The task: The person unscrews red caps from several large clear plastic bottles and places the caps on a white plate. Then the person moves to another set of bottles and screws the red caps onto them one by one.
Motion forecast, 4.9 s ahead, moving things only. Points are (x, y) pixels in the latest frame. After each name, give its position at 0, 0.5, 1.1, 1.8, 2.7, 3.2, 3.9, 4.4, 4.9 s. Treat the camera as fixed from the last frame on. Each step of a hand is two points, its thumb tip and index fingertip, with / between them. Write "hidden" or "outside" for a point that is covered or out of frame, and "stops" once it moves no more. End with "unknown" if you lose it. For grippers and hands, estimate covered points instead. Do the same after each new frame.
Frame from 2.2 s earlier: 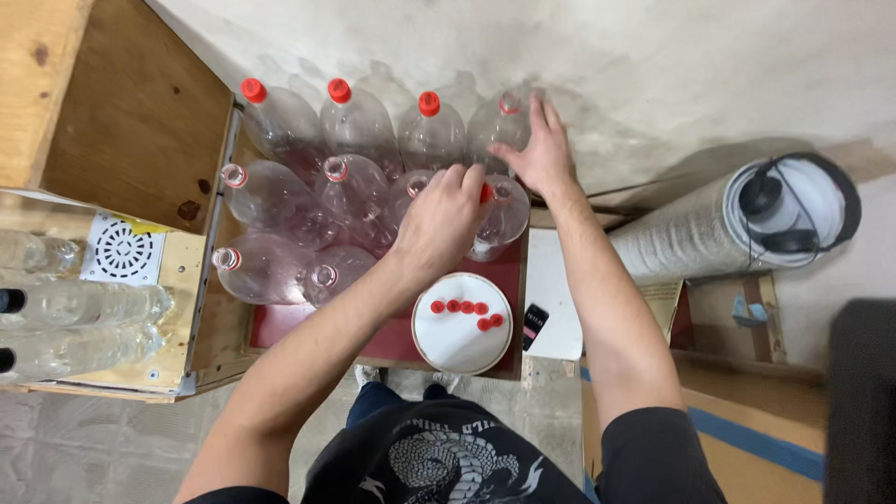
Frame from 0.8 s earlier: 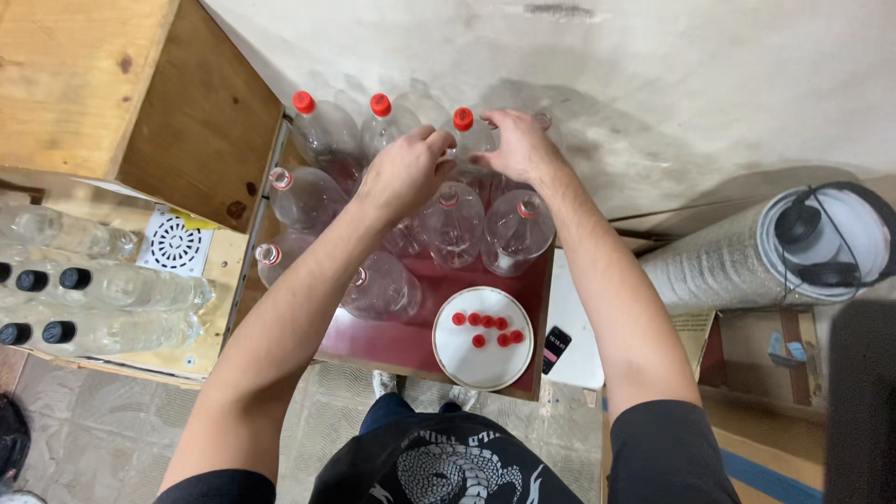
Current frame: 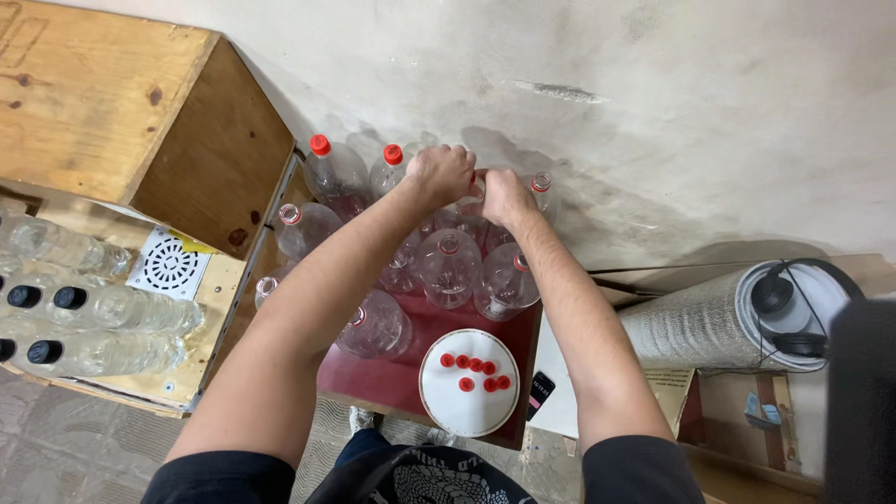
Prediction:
red bottle cap: (472, 178) (470, 181) (474, 174) (477, 176) (450, 394) stops
left hand: (477, 174)/(464, 169) (458, 190)/(478, 177) (472, 171)/(478, 150) (472, 189)/(461, 178) (442, 390)/(445, 386) (433, 253)/(423, 249) (413, 158)/(412, 161) (412, 176)/(406, 160) (409, 165)/(400, 160)
right hand: (459, 215)/(477, 186) (455, 215)/(474, 178) (459, 214)/(480, 179) (491, 200)/(484, 196) (471, 229)/(490, 198) (438, 177)/(452, 148) (407, 203)/(419, 185) (410, 199)/(418, 183) (414, 198)/(418, 179)

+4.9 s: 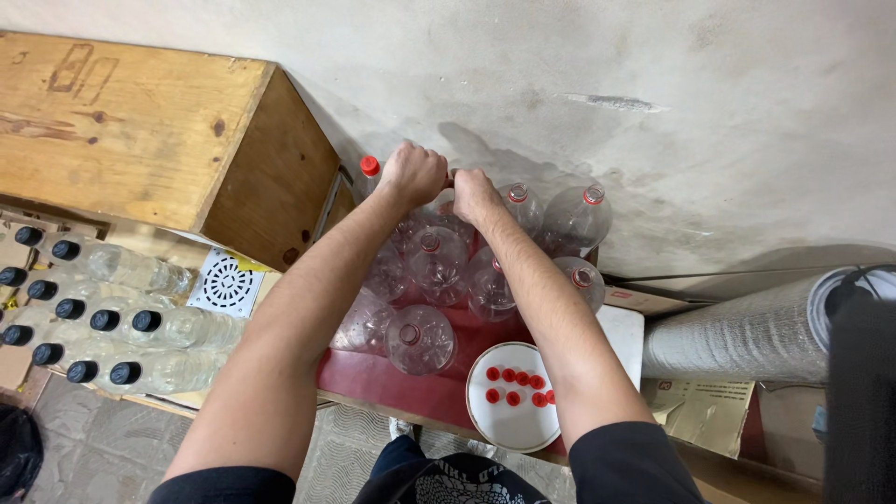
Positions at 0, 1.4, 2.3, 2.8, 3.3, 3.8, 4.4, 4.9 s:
red bottle cap: hidden (444, 163) (503, 420) (501, 409) stops
left hand: (441, 176)/(432, 172) (448, 170)/(430, 167) (495, 418)/(506, 410) (505, 385)/(495, 368) (371, 198)/(355, 160) (385, 200)/(374, 167) stops
right hand: (447, 208)/(451, 190) (437, 215)/(454, 188) (512, 299)/(513, 277) (445, 267)/(442, 252) (357, 175)/(387, 165) (366, 161)/(378, 164) (362, 173)/(367, 172) (361, 168)/(365, 169)

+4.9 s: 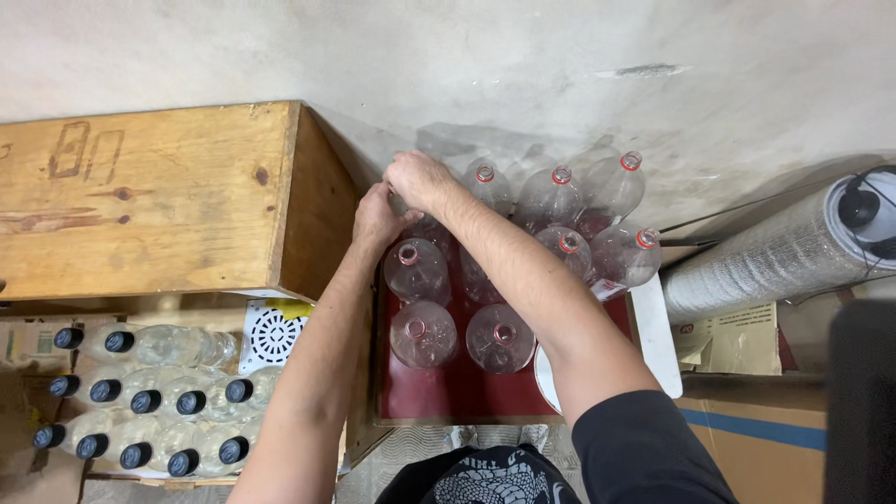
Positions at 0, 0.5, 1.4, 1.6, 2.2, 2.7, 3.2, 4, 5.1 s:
red bottle cap: hidden (546, 289) (589, 375) (590, 373) (590, 373) (590, 373) hidden hidden hidden
left hand: (419, 218)/(400, 195) (419, 218)/(389, 167) (625, 275)/(639, 225) (667, 290)/(674, 250) outside outside outside outside outside
right hand: (394, 190)/(398, 191) (551, 310)/(549, 282) (595, 378)/(600, 372) (622, 400)/(621, 395) outside outside outside outside outside

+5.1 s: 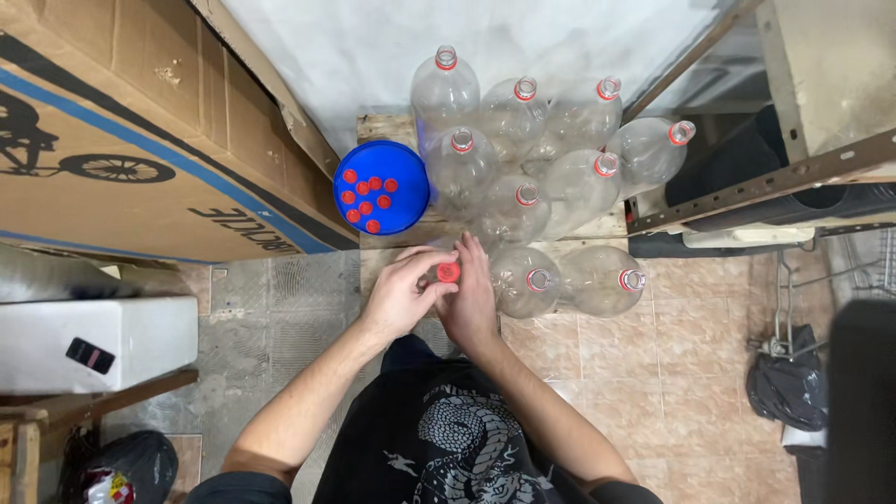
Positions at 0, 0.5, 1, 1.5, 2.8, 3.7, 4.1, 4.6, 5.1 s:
red bottle cap: (391, 185) (391, 185) (391, 185) (391, 185) hidden (457, 136) (468, 146) (470, 150) (476, 153)
left hand: (458, 286)/(456, 264) (454, 285)/(462, 267) (452, 283)/(452, 265) (451, 287)/(458, 265) (401, 194)/(398, 173) (458, 148)/(447, 131) (466, 154)/(459, 142) (471, 165)/(466, 142) (461, 156)/(478, 122)
right hand: (427, 284)/(455, 243) (438, 285)/(460, 242) (432, 284)/(461, 244) (429, 281)/(459, 248) (428, 294)/(462, 258) (451, 169)/(477, 145) (456, 179)/(483, 156) (472, 173)/(483, 157) (469, 178)/(486, 161)

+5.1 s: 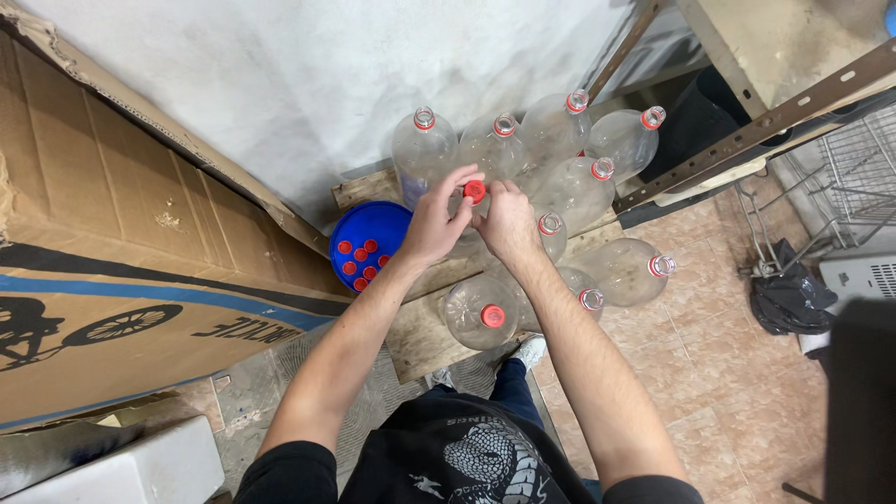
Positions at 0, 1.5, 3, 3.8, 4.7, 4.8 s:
red bottle cap: (384, 260) hidden (421, 116) stops
left hand: (470, 199)/(479, 165) (402, 252)/(398, 236) (431, 138)/(411, 108) (435, 137)/(413, 112) (413, 142)/(399, 128) (393, 150)/(384, 145)
right hand: (477, 216)/(486, 195) (467, 222)/(494, 191) (426, 124)/(415, 116) (414, 107)/(443, 103) (433, 127)/(441, 101) (434, 125)/(433, 98)

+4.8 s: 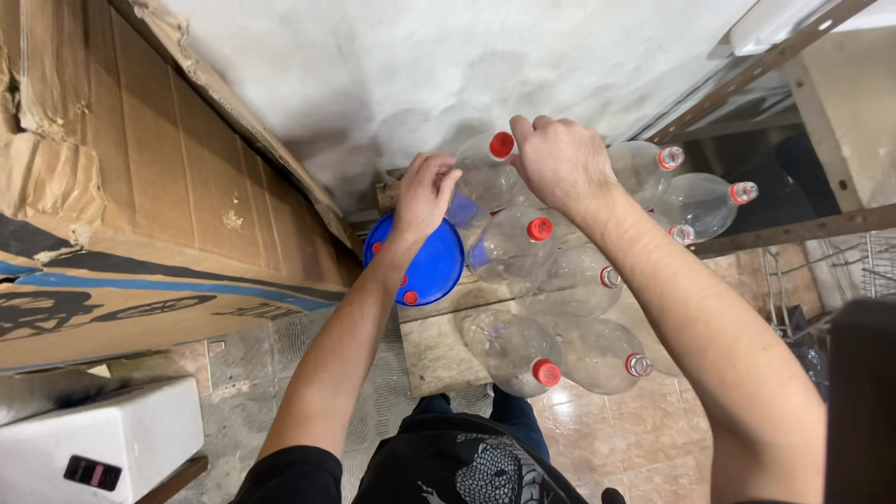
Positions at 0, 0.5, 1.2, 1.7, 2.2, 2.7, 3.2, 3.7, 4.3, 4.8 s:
red bottle cap: hidden hidden (558, 150) (595, 167) stops
red bottle cap: (394, 258) (394, 258) (394, 258) (394, 258) (394, 258) (394, 258) (394, 258) hidden hidden (585, 182)
left hand: (464, 172)/(456, 164) (412, 257)/(403, 237) (560, 172)/(553, 139) (584, 191)/(580, 162) (578, 190)/(576, 163) (578, 193)/(576, 160) (580, 197)/(580, 154) (452, 222)/(454, 210) (402, 236)/(394, 238) (583, 201)/(587, 161)
right hand: (520, 160)/(526, 133) (489, 217)/(498, 209) (554, 163)/(556, 140) (595, 179)/(588, 168) (587, 186)/(579, 171) (584, 182)/(605, 177) (591, 188)/(598, 159) (539, 238)/(535, 229) (532, 246)/(524, 227) (591, 202)/(589, 177)

